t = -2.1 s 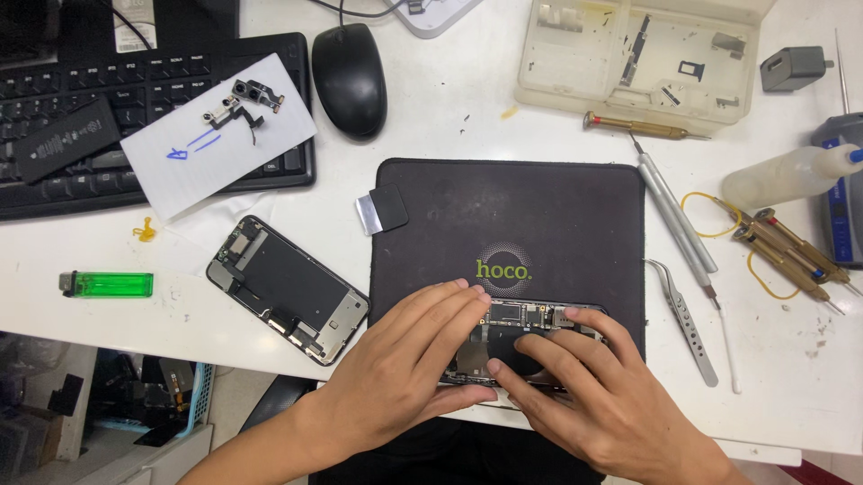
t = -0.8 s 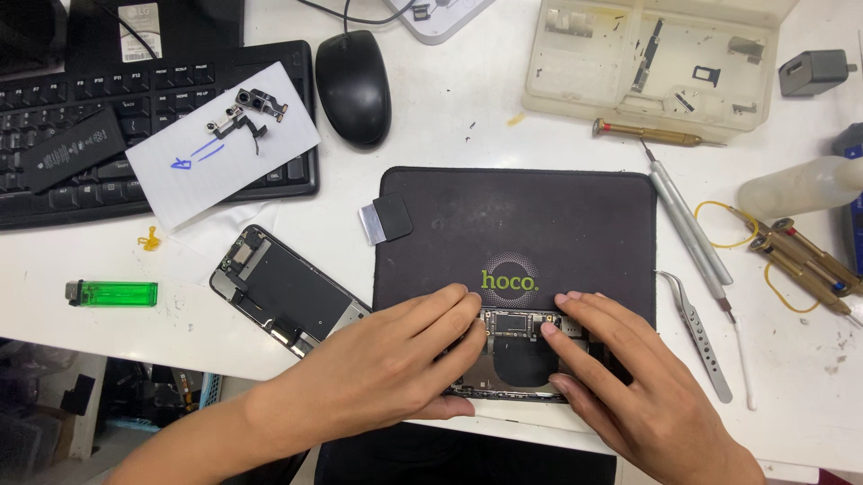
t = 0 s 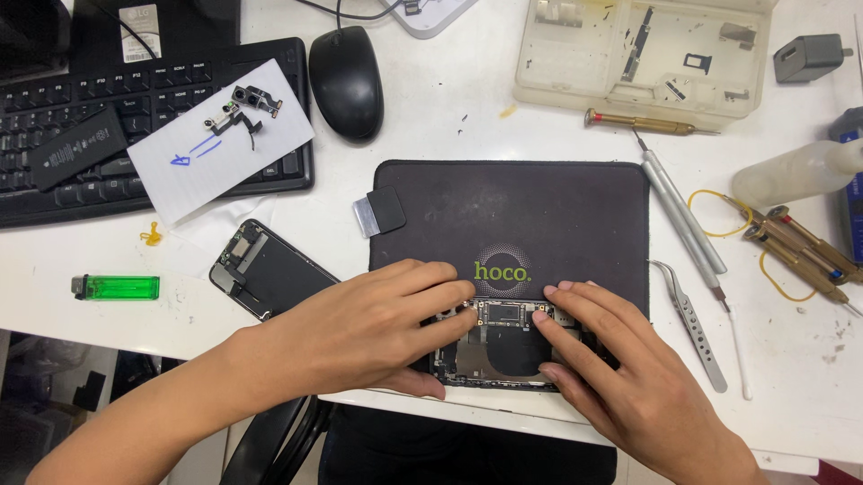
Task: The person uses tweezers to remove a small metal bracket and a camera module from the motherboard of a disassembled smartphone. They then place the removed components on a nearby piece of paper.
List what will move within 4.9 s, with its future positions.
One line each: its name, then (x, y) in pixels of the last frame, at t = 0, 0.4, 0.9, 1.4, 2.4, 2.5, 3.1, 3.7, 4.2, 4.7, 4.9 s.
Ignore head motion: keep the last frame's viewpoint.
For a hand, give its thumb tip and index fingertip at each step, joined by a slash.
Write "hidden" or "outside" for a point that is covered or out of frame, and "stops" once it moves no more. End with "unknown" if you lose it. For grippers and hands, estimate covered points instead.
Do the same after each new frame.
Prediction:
opened smartphone body with motherboard: (512, 345) (513, 342) (513, 343) (522, 347) (544, 337) (542, 343) (546, 312) stops
left hand: (437, 404)/(470, 317) (449, 406)/(467, 319) (446, 408)/(465, 323) (483, 409)/(477, 309) (498, 404)/(489, 314) (496, 410)/(488, 316) (316, 314)/(291, 275) (202, 196)/(184, 166) (219, 152)/(193, 125) (215, 133)/(198, 115) (216, 133)/(195, 113)
right hand: (543, 374)/(535, 316) (541, 371)/(534, 316) (541, 373)/(534, 316) (541, 371)/(538, 318) (637, 362)/(636, 317) (644, 365)/(643, 318) (675, 296)/(672, 264) (689, 263)/(692, 247) (703, 279)/(701, 263) (692, 290)/(698, 258) (691, 295)/(697, 264)

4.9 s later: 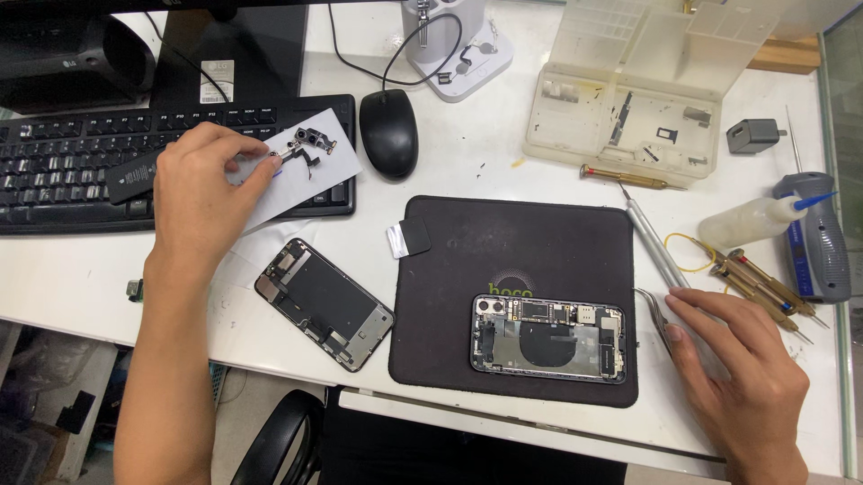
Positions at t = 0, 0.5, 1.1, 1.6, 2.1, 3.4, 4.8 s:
small camera module with flex cables: (294, 154) (294, 153) (293, 154) (383, 260) (474, 334) (480, 342) (470, 342)
left hand: (275, 163)/(260, 146) (280, 165)/(266, 147) (273, 164)/(260, 152) (358, 263)/(345, 253) (456, 331)/(444, 314) (474, 376)/(468, 303) (471, 354)/(463, 303)
right hand: (672, 326)/(675, 298) (672, 326)/(676, 298) (672, 327)/(676, 300) (622, 346)/(624, 324) (490, 349)/(484, 337) (505, 332)/(501, 336) (493, 359)/(473, 314)

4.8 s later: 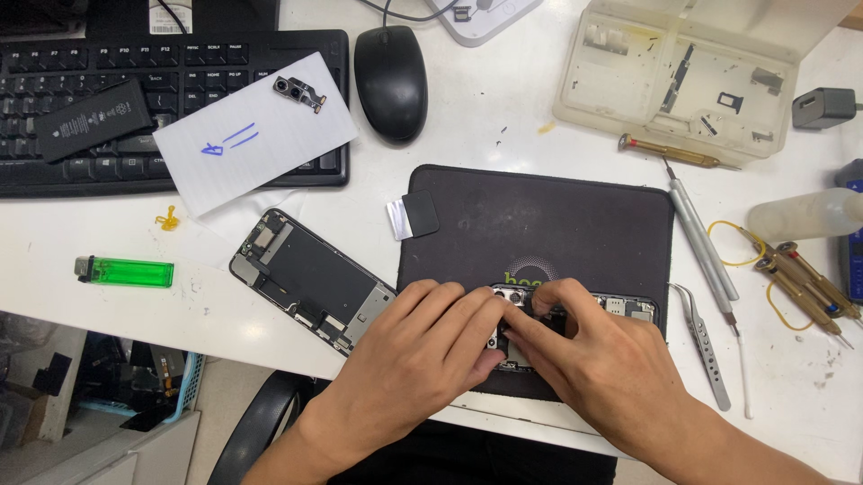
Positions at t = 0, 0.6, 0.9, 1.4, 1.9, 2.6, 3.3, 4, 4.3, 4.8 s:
left hand: (500, 355)/(494, 300) (492, 360)/(491, 292) (492, 386)/(490, 302) (492, 379)/(489, 304) stops
right hand: (518, 351)/(498, 302) (520, 359)/(501, 334) (522, 361)/(499, 331) (521, 365)/(504, 334) (505, 347)/(504, 324) stops

